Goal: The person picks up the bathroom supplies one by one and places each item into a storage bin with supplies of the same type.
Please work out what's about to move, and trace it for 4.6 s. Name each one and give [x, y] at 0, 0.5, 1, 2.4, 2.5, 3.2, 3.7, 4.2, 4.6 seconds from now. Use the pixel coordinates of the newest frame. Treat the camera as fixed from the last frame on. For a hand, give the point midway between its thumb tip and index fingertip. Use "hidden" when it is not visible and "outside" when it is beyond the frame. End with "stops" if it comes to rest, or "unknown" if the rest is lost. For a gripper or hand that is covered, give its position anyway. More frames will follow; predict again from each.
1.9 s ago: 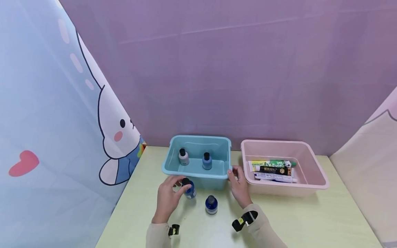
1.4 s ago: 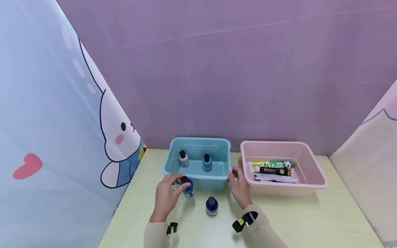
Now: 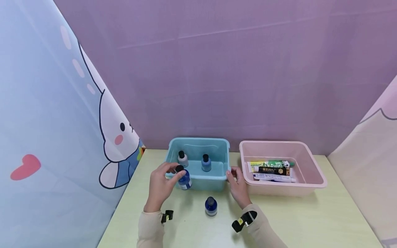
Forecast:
dark blue bottle with black cap: [184, 178] [183, 173] [183, 169] [184, 160] [184, 160] [185, 157] [186, 155] stops
left hand: [182, 170] [181, 165] [181, 160] [183, 153] [183, 152] [185, 149] [187, 146] stops

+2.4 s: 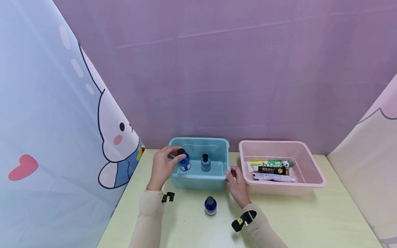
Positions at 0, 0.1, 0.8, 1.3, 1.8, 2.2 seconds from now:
left hand: [182, 153] [182, 153] [184, 149] [186, 146] stops

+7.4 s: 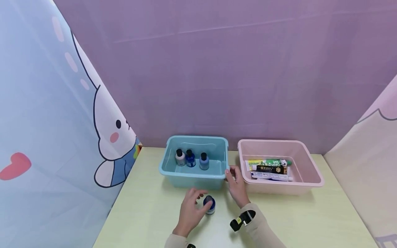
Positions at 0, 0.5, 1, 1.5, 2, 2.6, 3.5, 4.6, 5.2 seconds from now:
dark blue bottle with black cap: [210, 205] [210, 205] [209, 205] [208, 204] [206, 202] [202, 199] [197, 195] [192, 190] [190, 187]
left hand: [209, 197] [210, 200] [210, 200] [208, 199] [204, 195] [201, 191] [196, 189] [189, 183] [187, 180]

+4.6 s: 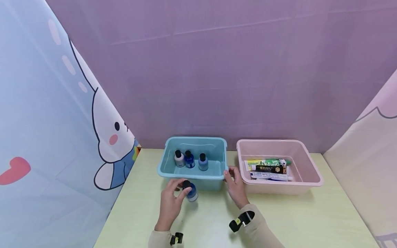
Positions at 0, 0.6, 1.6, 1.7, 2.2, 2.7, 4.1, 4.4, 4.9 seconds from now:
dark blue bottle with black cap: [190, 192] [188, 188] [185, 182] [185, 180] [184, 178] [183, 175] [182, 162] stops
left hand: [188, 184] [185, 181] [183, 174] [182, 173] [181, 170] [179, 167] [180, 154] stops

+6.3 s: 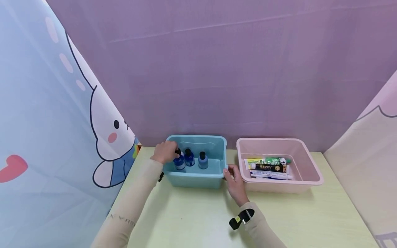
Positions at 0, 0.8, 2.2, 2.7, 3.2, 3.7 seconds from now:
left hand: [177, 155] [175, 155] [173, 154] [176, 154] [176, 158] [179, 169]

